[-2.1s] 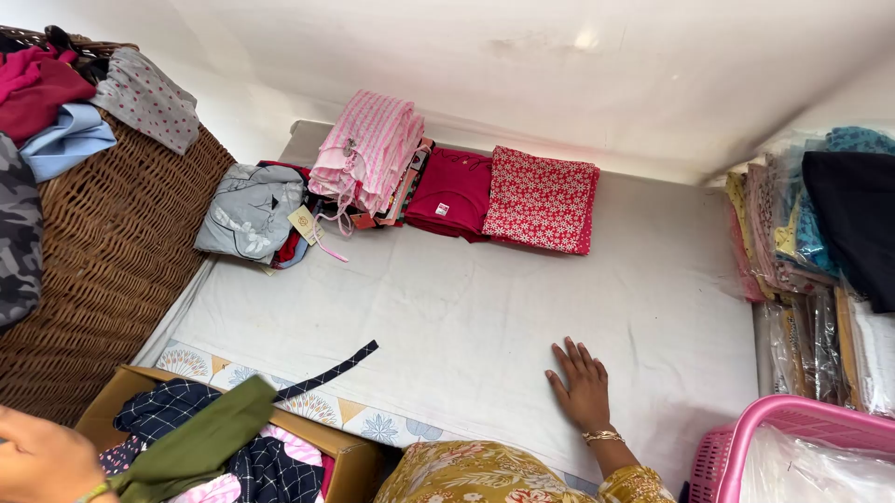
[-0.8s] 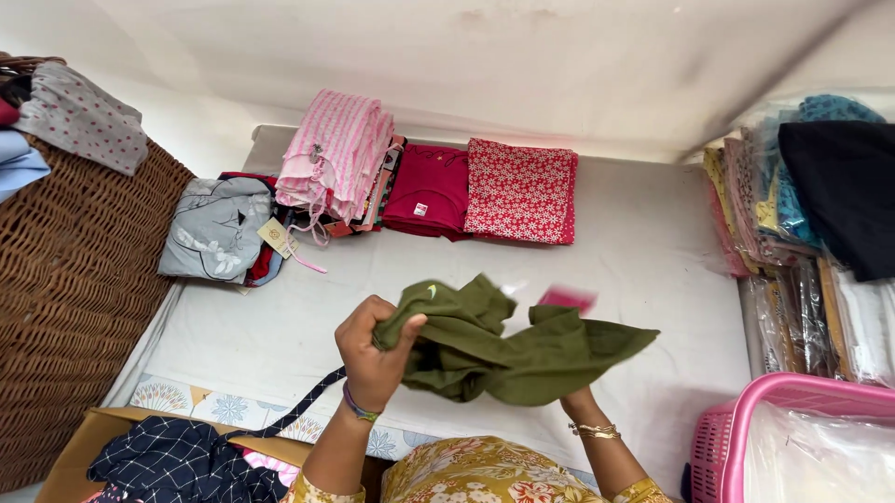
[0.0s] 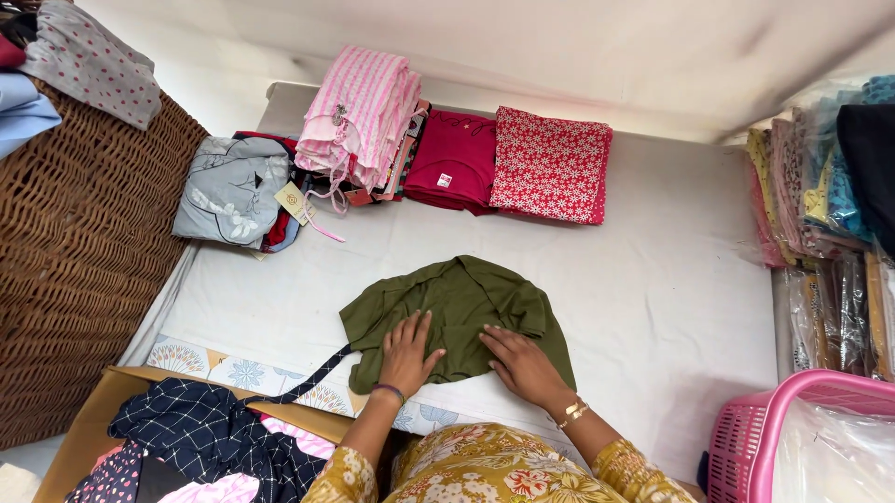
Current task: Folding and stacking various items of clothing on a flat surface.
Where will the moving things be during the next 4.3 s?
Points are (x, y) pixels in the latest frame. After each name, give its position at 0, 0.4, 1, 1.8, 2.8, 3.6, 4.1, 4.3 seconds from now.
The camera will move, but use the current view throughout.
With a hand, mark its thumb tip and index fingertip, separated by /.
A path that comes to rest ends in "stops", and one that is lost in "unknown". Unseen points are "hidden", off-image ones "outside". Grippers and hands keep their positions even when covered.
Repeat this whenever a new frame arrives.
olive green sunflower T-shirt: (459, 314) (462, 338) (523, 193) (498, 323) (504, 306) (511, 309) (500, 327) (504, 334)
left hand: (440, 355)/(430, 314) (411, 398)/(416, 373) (278, 176)/(280, 152) (355, 383)/(359, 368) (376, 326)/(369, 304) (411, 227)/(396, 215) (378, 298)/(384, 287) (362, 320)/(369, 314)
right hand: (490, 367)/(482, 336) (542, 406)/(543, 389) (794, 251)/(785, 216) (631, 413)/(627, 398) (623, 357)/(636, 339) (622, 267)/(615, 239) (640, 318)/(640, 310) (631, 360)/(633, 350)

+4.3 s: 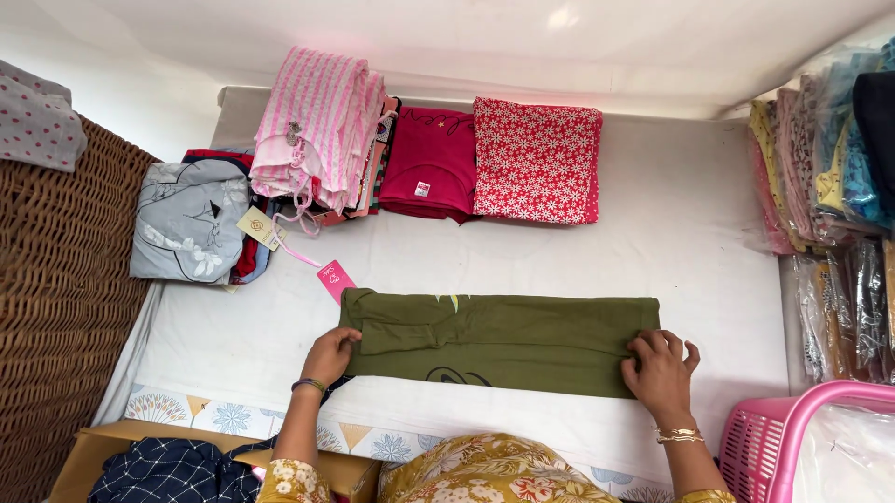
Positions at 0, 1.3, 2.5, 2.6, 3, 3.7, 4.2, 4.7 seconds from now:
olive green sunflower T-shirt: (498, 341) (490, 339) (495, 340) (493, 338) (495, 341) (451, 341) (427, 336) (394, 339)
left hand: (348, 338)/(354, 330) (363, 271)/(345, 275) (405, 336)/(406, 318) (423, 329)/(422, 303) (410, 314)/(390, 280) (519, 337)/(503, 310) (517, 337)/(505, 311) (362, 329)/(352, 301)
right hand: (632, 358)/(634, 347) (610, 318)/(631, 293) (599, 317)/(619, 291) (549, 325)/(563, 293) (605, 319)/(635, 299) (571, 332)/(575, 332) (528, 357)/(525, 339) (537, 347)/(532, 336)

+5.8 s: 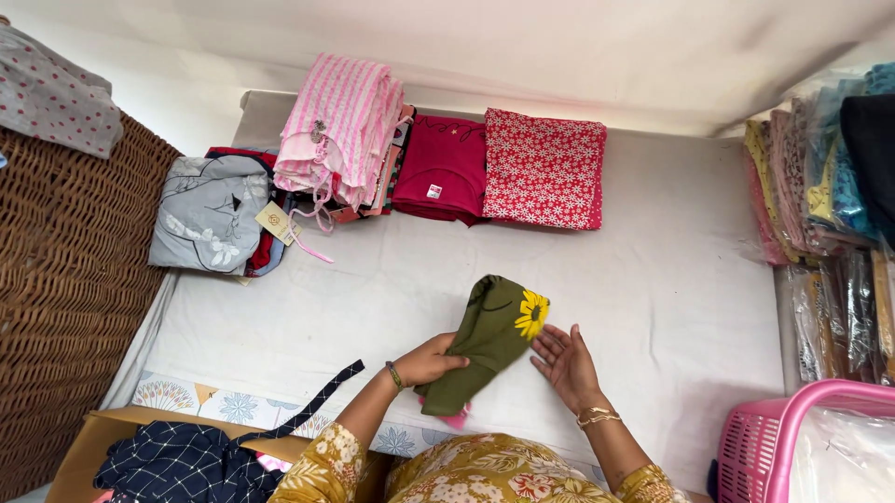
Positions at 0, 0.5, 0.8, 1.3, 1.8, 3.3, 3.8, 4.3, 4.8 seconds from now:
olive green sunflower T-shirt: (489, 335) (520, 317) (517, 319) (515, 317) (511, 313) (435, 152) stops
navy heart-print pants: hidden hidden hidden hidden hidden hidden (85, 429) (459, 330) (477, 373)
left hand: (464, 360)/(478, 334) (478, 329)/(460, 321) (469, 347)/(465, 314) (487, 339)/(470, 305) (471, 320)/(463, 302) unknown
right hand: (569, 324)/(541, 324) (561, 337)/(548, 337) (543, 369)/(556, 337) (535, 331)/(562, 309) (548, 330)/(549, 314) (529, 360)/(526, 356) (525, 368)/(523, 361) (558, 358)/(547, 345) (574, 361)/(563, 350)

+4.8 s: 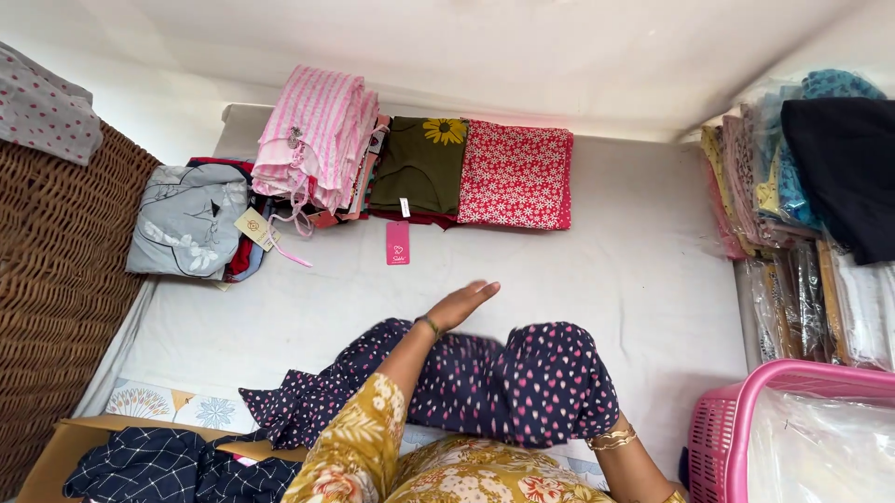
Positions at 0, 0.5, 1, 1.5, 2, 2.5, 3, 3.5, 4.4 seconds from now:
navy heart-print pants: (461, 384) (464, 411) (463, 405) (462, 351) (471, 362) (483, 276) (705, 78) (579, 226) (389, 151)
left hand: (497, 295)/(490, 298) (529, 347)/(549, 373) (431, 399)/(438, 379) (434, 282)/(431, 285) (506, 282)/(503, 251) (580, 183)/(568, 152) (752, 258)/(891, 278) (710, 80)/(834, 31) unknown
right hand: (556, 370)/(545, 359) (590, 368)/(577, 358) (585, 419)/(571, 418) (572, 299)/(564, 299) (514, 287)/(512, 283) (530, 297)/(530, 284) (628, 232)/(631, 229) (495, 316)/(516, 290) (638, 279)/(632, 269)

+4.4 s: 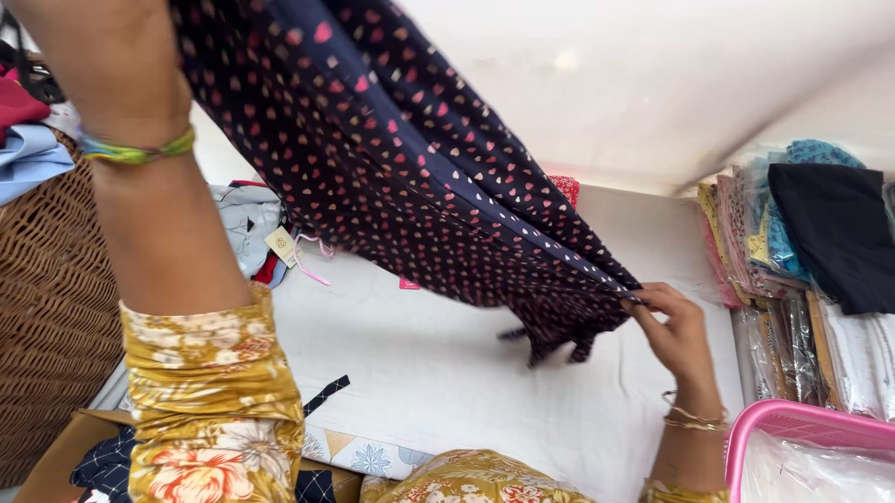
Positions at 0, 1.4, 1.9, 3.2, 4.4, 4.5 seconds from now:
navy heart-print pants: (413, 182) (458, 336) (420, 350) (442, 348) (460, 329) (467, 327)
right hand: (630, 305)/(624, 296) (548, 385)/(544, 369) (584, 368)/(597, 358) (673, 355)/(685, 353) (653, 353)/(668, 361) (685, 344)/(699, 348)

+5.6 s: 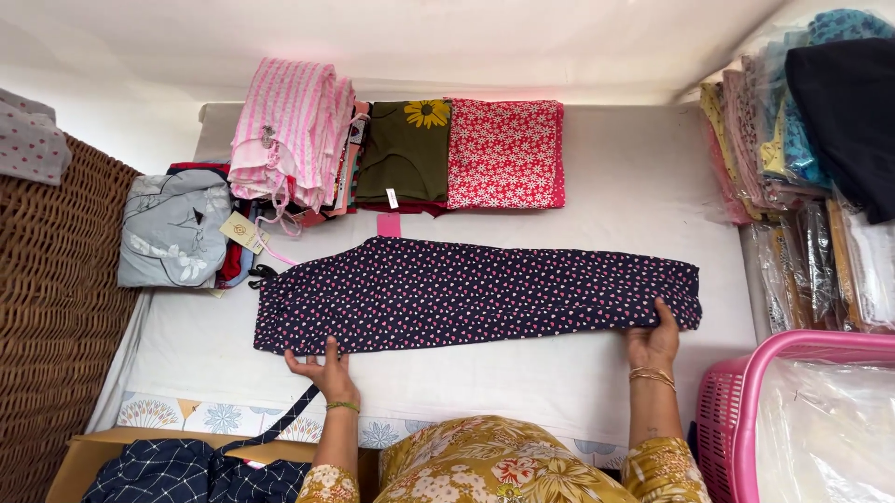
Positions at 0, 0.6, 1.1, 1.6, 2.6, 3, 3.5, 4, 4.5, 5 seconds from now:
navy heart-print pants: (468, 293) (508, 293) (497, 243) (481, 295) (486, 296) (432, 303) (403, 307) (398, 309) (437, 295) (461, 299)
left hand: (336, 338)/(291, 343) (273, 307)/(278, 304) (198, 259)/(167, 254) (316, 338)/(271, 327) (470, 354)/(477, 333) (409, 286)/(437, 286) (372, 292)/(370, 291) (490, 258)/(481, 255) (550, 223)/(543, 223) (483, 301)/(476, 271)
right hand: (656, 299)/(658, 290) (806, 247)/(801, 249) (806, 199)/(798, 195) (696, 283)/(699, 281) (751, 260)/(762, 253) (518, 281)/(519, 259) (492, 378)/(495, 330) (516, 347)/(530, 336) (557, 332)/(556, 330) (501, 312)/(507, 284)

